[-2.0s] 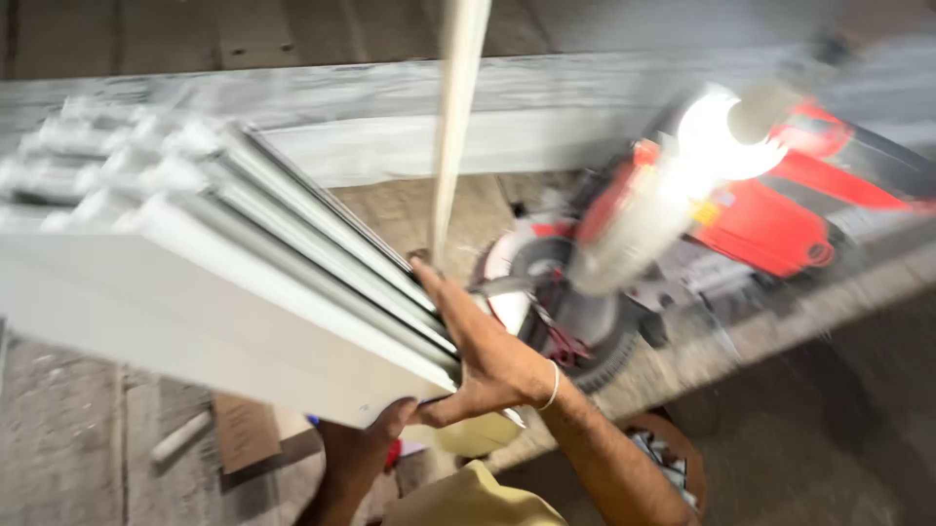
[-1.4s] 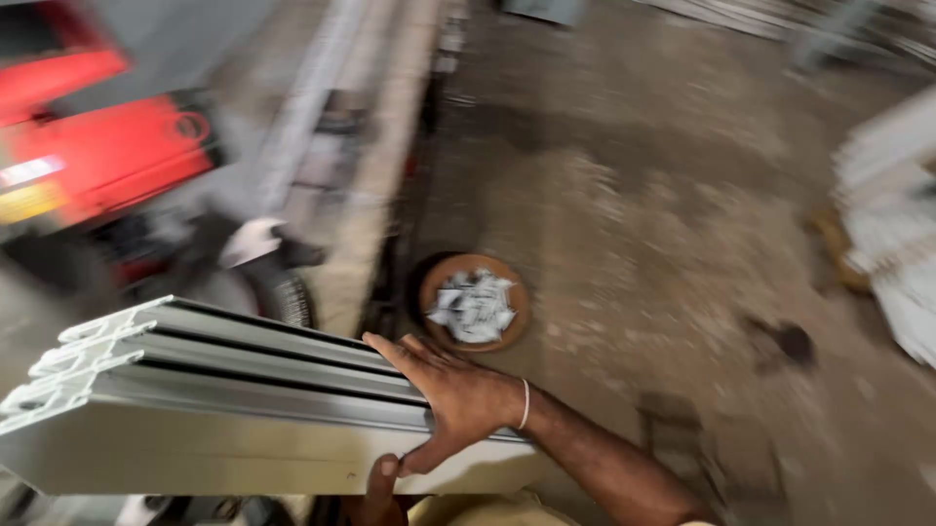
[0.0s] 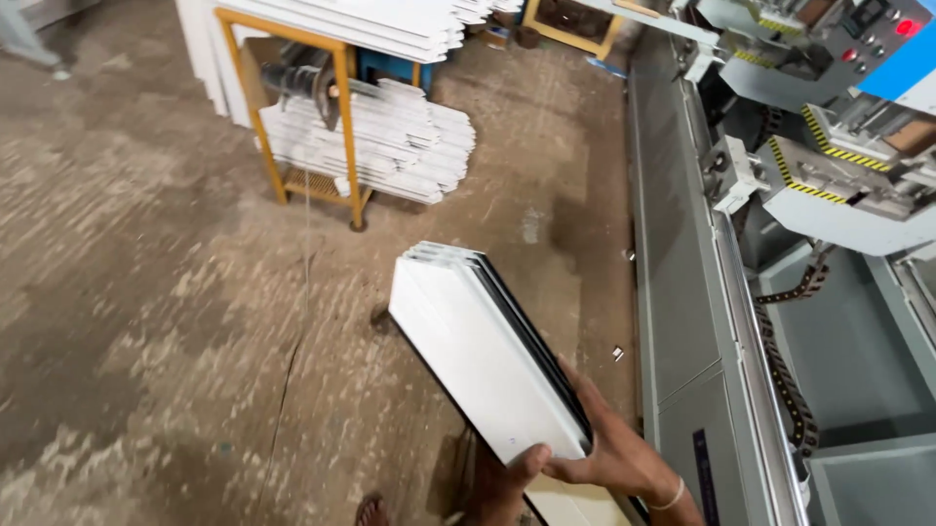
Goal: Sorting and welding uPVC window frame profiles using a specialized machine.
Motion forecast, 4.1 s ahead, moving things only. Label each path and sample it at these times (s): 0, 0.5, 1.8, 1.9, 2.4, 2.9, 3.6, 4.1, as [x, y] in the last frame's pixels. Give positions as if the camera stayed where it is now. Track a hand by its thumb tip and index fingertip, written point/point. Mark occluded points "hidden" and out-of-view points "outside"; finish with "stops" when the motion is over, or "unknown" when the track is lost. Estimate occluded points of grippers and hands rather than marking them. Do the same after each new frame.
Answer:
stack of short white mitred uPVC profiles: [494, 380] [540, 195] outside outside outside outside outside outside
left hand: [540, 449]/[521, 406] [565, 217]/[556, 219] outside outside outside outside outside outside
right hand: [549, 465]/[563, 356] [566, 232]/[584, 192] outside outside outside outside outside outside

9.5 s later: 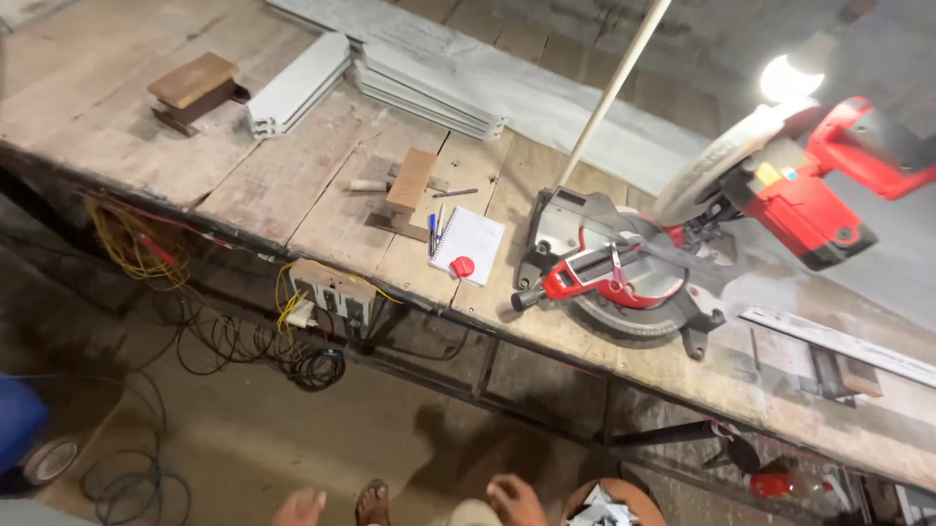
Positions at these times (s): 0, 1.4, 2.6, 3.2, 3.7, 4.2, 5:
stack of white mitred uPVC profiles with black seals: [429, 95] [425, 81] [433, 109] [467, 91] [545, 114] [538, 78] [526, 88]
right hand: [488, 487]/[489, 486] [458, 73]/[473, 80] [454, 108]/[466, 125] [481, 133]/[495, 116] [510, 175]/[522, 156] [518, 134]/[526, 104] [509, 125]/[528, 104]

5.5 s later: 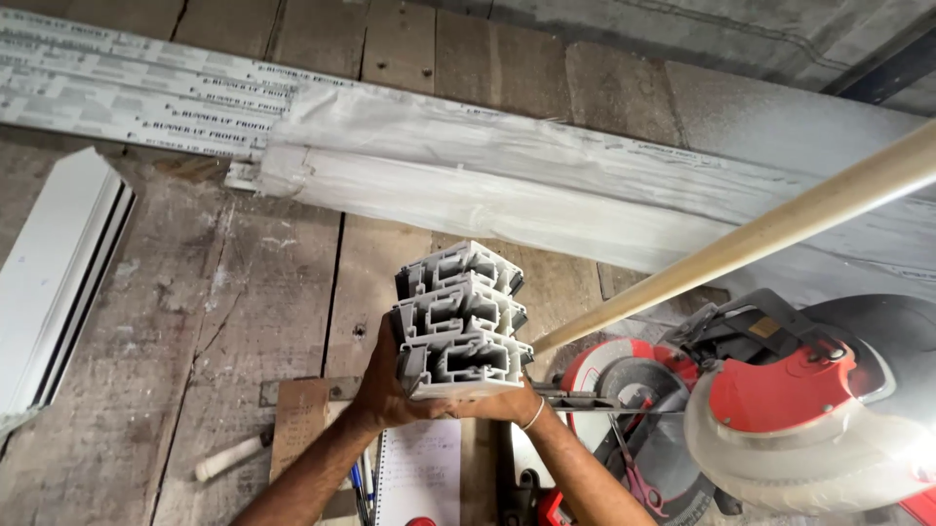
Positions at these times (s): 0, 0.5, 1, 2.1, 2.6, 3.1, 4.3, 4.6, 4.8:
stack of white mitred uPVC profiles with black seals: [462, 327] [448, 343] outside outside hidden hidden hidden hidden hidden
left hand: [450, 411]/[417, 309] [472, 463]/[445, 378] outside outside unknown
right hand: [447, 413]/[449, 348] [469, 470]/[501, 352] outside outside unknown

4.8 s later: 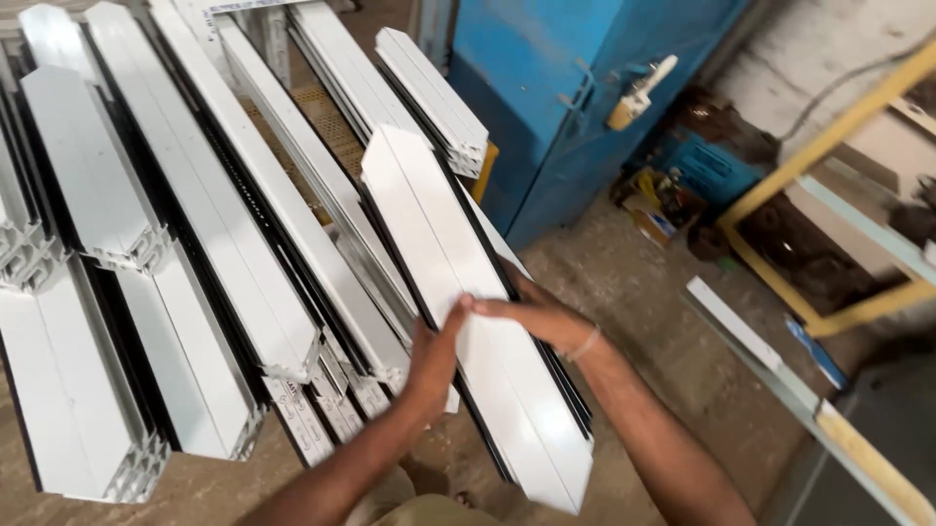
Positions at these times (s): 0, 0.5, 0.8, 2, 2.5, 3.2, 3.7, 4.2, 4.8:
stack of white mitred uPVC profiles with black seals: [475, 310] [404, 167] [386, 159] [303, 145] [272, 178] stops
narrow bunch of white mitred uPVC profiles: hidden hidden hidden hidden [319, 137] [340, 117] [327, 127] [334, 116] [338, 111]
left hand: [463, 303]/[417, 321] [386, 137]/[369, 179] [365, 129]/[355, 167] [297, 112]/[244, 134] [274, 151]/[226, 157] [270, 143]/[217, 150] stops
right hand: [477, 307]/[494, 258] [399, 143]/[429, 140] [378, 131]/[398, 140] [310, 122]/[312, 138] [315, 131]/[318, 148] [332, 121]/[341, 133] [322, 132]/[335, 132] [341, 151]/[335, 140] [340, 169]/[328, 154]

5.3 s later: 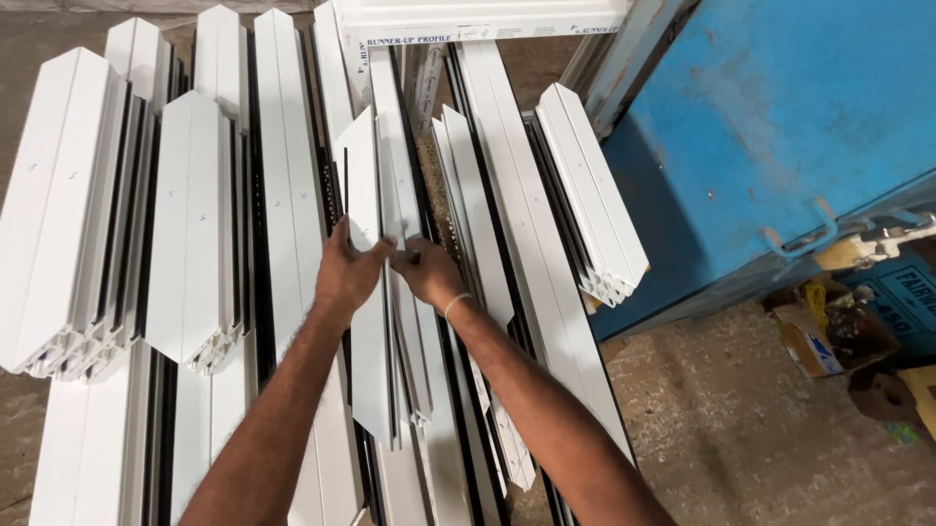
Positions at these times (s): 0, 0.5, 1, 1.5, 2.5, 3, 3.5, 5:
stack of white mitred uPVC profiles with black seals: [377, 275] [365, 282] [381, 289] [409, 291] [548, 255] [475, 277] [461, 282] [465, 289]
left hand: [389, 241]/[347, 220] [361, 232]/[327, 221] [358, 242]/[351, 247] [359, 256]/[399, 253] [505, 457]/[459, 445] [479, 501]/[452, 482] [472, 299]/[414, 263] [489, 313]/[438, 289]
right hand: [392, 258]/[403, 253] [376, 264]/[388, 243] [388, 269]/[391, 243] [413, 302]/[439, 249] [585, 346]/[556, 345] [513, 356]/[482, 322] [484, 351]/[465, 325] [501, 390]/[486, 379]

